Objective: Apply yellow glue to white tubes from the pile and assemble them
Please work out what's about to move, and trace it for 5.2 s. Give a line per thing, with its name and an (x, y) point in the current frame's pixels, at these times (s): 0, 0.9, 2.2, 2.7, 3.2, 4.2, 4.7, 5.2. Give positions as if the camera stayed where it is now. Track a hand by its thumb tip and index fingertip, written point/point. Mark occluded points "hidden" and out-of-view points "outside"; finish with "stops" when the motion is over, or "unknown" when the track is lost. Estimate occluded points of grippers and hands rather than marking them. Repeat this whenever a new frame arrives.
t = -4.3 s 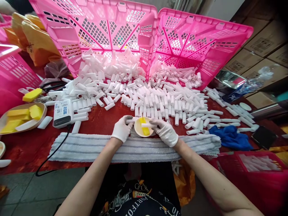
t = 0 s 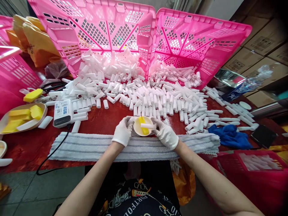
white plastic tube cap: (131, 120) (131, 121) (149, 147) hidden hidden hidden hidden hidden
white plastic tube: (148, 126) (149, 131) (156, 148) hidden hidden hidden hidden hidden
white plastic tube: hidden hidden hidden hidden hidden (147, 126) (147, 129) (150, 133)
left hand: (133, 122)/(131, 118) (134, 123)/(133, 119) (150, 137)/(152, 147) unknown
right hand: (151, 128)/(149, 122) (151, 132)/(150, 130) (159, 140)/(159, 147) unknown

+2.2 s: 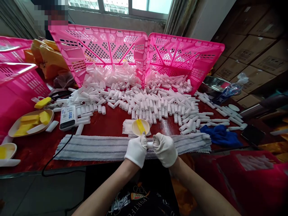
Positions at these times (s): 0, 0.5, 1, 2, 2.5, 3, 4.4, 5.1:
white plastic tube cap: hidden hidden hidden (130, 122) (130, 123) (130, 124) (165, 157) hidden
white plastic tube: hidden hidden hidden (144, 127) (144, 130) (146, 133) (171, 157) hidden

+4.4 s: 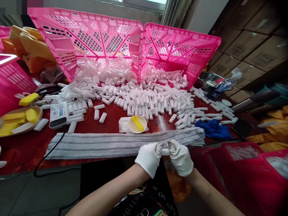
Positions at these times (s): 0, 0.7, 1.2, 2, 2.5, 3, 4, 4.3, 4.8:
white plastic tube cap: (103, 118) (103, 118) (112, 118) (127, 119) (127, 119) (126, 119) (144, 143) hidden hidden
white plastic tube: hidden (170, 117) (156, 118) (141, 122) (143, 127) (145, 130) (149, 143) hidden hidden
left hand: (161, 143)/(161, 150) (109, 114)/(101, 109) (113, 114)/(112, 110) (127, 120)/(126, 116) (128, 120)/(126, 117) (127, 121)/(126, 117) (144, 135)/(147, 143) (121, 119)/(121, 115) (106, 108)/(105, 106)
right hand: (170, 141)/(169, 148) (172, 114)/(173, 114) (159, 118)/(157, 115) (144, 122)/(142, 119) (146, 127)/(145, 124) (148, 132)/(149, 130) (151, 134)/(151, 141) unknown

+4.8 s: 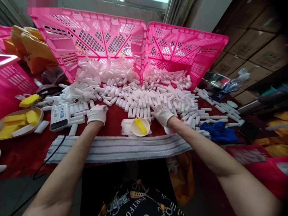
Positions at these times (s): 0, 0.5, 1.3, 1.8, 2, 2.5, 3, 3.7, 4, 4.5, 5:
white plastic tube cap: hidden (129, 121) (129, 119) (129, 119) (129, 119) (129, 119) (129, 119) (130, 119) (128, 118) (142, 132) (127, 120)
white plastic tube: hidden (154, 125) (144, 124) (145, 127) (145, 127) (148, 127) (144, 130) (145, 131) (152, 126) (155, 130) (148, 125)
left hand: (107, 110)/(106, 108) (130, 119)/(127, 118) (131, 120)/(129, 116) (131, 120)/(129, 116) (131, 120)/(129, 116) (131, 120)/(129, 116) (131, 120)/(130, 116) (132, 121)/(130, 116) (131, 119)/(130, 116) (144, 135)/(143, 130) (129, 121)/(126, 118)
right hand: (153, 113)/(152, 114) (157, 124)/(153, 121) (147, 125)/(145, 126) (148, 128)/(147, 126) (149, 128)/(147, 128) (148, 131)/(149, 124) (146, 132)/(145, 128) (146, 134)/(145, 129) (155, 127)/(154, 123) (160, 122)/(159, 127) (152, 123)/(149, 121)

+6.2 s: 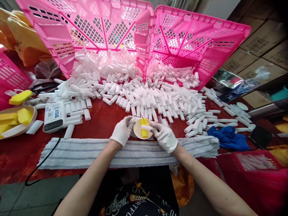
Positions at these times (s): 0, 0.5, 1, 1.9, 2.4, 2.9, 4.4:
white plastic tube cap: (133, 121) (133, 121) (149, 143) (182, 173) hidden hidden hidden
white plastic tube: (148, 128) (153, 134) (161, 142) (191, 174) hidden hidden hidden
thin metal pick: hidden hidden hidden hidden (140, 119) hidden (157, 121)
left hand: (134, 122)/(133, 117) (134, 123)/(133, 118) (151, 147)/(149, 139) (146, 143)/(138, 124) (145, 142)/(139, 119) stops

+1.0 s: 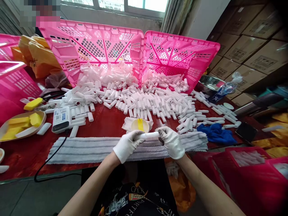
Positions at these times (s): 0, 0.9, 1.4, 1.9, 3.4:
white plastic tube cap: (143, 137) (173, 163) hidden hidden hidden
white plastic tube: (153, 136) (181, 163) hidden hidden hidden
thin metal pick: hidden hidden (135, 118) hidden (149, 118)
left hand: (144, 139)/(143, 134) (141, 138)/(134, 123) (141, 138)/(135, 119) stops
right hand: (158, 127)/(156, 131) (178, 149)/(184, 156) (134, 113)/(135, 118) unknown

